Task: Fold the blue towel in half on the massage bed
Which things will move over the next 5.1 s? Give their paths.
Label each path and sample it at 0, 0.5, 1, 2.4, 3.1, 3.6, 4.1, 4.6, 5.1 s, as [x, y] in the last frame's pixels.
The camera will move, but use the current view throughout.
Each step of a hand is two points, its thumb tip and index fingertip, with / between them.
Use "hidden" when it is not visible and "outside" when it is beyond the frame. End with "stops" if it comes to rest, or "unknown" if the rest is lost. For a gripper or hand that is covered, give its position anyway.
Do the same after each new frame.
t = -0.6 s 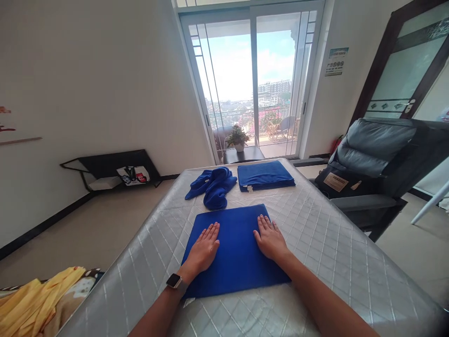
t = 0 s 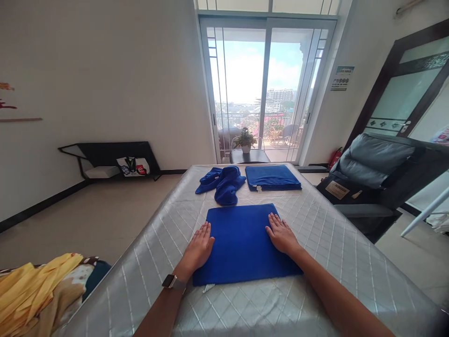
left hand: [212, 236]/[210, 224] [212, 237]/[210, 224] [265, 242]/[264, 226] [224, 249]/[213, 231] [265, 267]/[260, 243] [222, 275]/[212, 251] [221, 276]/[212, 251] [240, 265]/[233, 243] [281, 241]/[275, 224]
right hand: [267, 226]/[269, 215] [270, 239]/[273, 225] [271, 240]/[273, 225] [277, 261]/[280, 242] [278, 262]/[280, 243] [277, 261]/[280, 242] [270, 239]/[270, 226] [269, 233]/[272, 221] [273, 237]/[270, 223]

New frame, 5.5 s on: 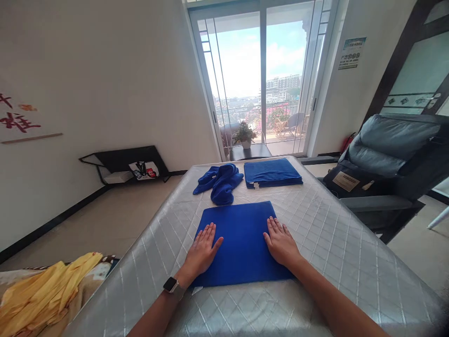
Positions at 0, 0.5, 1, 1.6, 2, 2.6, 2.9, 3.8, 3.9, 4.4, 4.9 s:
left hand: [222, 240]/[216, 226] [215, 241]/[209, 226] [215, 242]/[208, 227] [251, 236]/[248, 221] [266, 223]/[260, 212] [220, 223]/[212, 213] [219, 223]/[212, 213] [217, 223]/[209, 214] [220, 220]/[212, 211] [271, 212]/[268, 203] [221, 215]/[217, 208]
right hand: [265, 233]/[268, 220] [266, 232]/[268, 220] [261, 219]/[265, 208] [261, 218]/[265, 208] [262, 219]/[264, 208] [261, 218]/[265, 208] [261, 217]/[265, 207] [260, 211]/[263, 202] [260, 211]/[263, 202] [264, 215]/[264, 203] [261, 211]/[264, 202]

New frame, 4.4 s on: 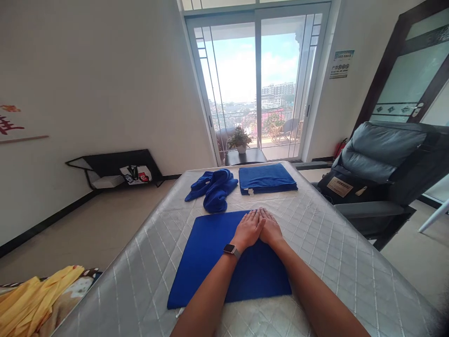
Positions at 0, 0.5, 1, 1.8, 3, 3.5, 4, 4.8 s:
left hand: [265, 221]/[262, 211] [214, 224]/[209, 216] [211, 224]/[204, 216] [211, 224]/[203, 217] [217, 225]/[214, 216] [213, 226]/[205, 217] unknown

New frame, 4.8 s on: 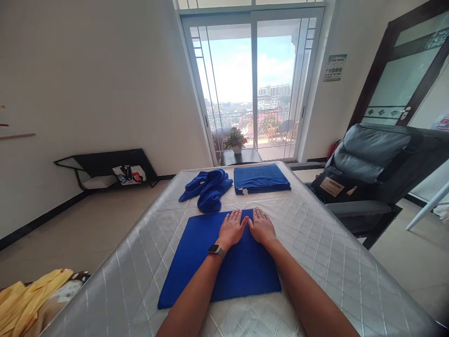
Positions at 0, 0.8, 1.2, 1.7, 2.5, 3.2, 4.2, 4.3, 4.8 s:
left hand: [246, 220]/[243, 211] [203, 225]/[196, 217] [203, 224]/[195, 217] [202, 225]/[196, 217] [240, 236]/[252, 237] [233, 238]/[232, 224] [195, 248]/[188, 234] [195, 248]/[189, 234] [209, 251]/[209, 235]
right hand: [250, 219]/[255, 209] [249, 219]/[255, 209] [250, 219]/[254, 208] [247, 231]/[254, 219] [248, 232]/[254, 219] [247, 232]/[254, 219] [249, 234]/[253, 220] [248, 240]/[253, 224] unknown

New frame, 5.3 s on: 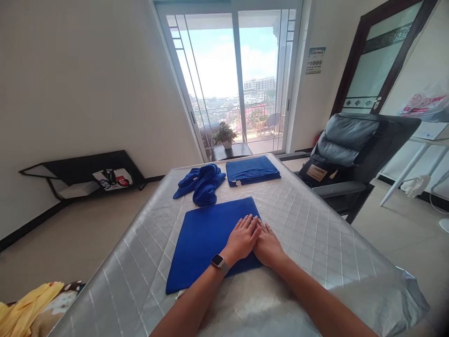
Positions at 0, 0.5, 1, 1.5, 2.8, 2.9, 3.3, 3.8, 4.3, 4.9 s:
left hand: [259, 232]/[258, 219] [202, 252]/[199, 236] [199, 257]/[195, 239] [198, 255]/[192, 237] [190, 280]/[180, 257] [191, 280]/[180, 257] [190, 280]/[180, 257] [211, 256]/[206, 234] [251, 230]/[246, 215] [197, 235]/[189, 225]
right hand: [250, 239]/[249, 222] [247, 236]/[250, 221] [248, 238]/[251, 223] [252, 257]/[256, 238] [253, 258]/[257, 239] [253, 258]/[256, 239] [244, 227]/[246, 214] [246, 221]/[249, 210] stops

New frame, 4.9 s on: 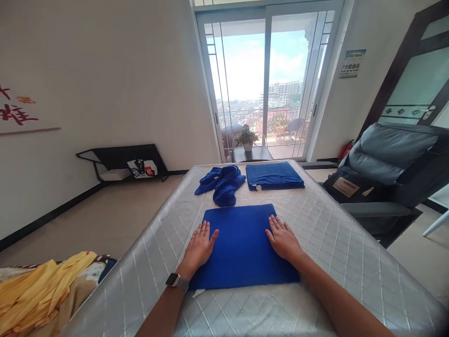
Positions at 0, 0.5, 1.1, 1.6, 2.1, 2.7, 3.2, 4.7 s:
left hand: [216, 235]/[209, 224] [217, 236]/[209, 224] [243, 238]/[239, 220] [274, 214]/[270, 206] [227, 218]/[219, 209] unknown
right hand: [267, 230]/[269, 218] [262, 215]/[265, 206] [264, 214]/[266, 205] [266, 218]/[265, 206] [265, 215]/[266, 206] [265, 214]/[266, 205] unknown

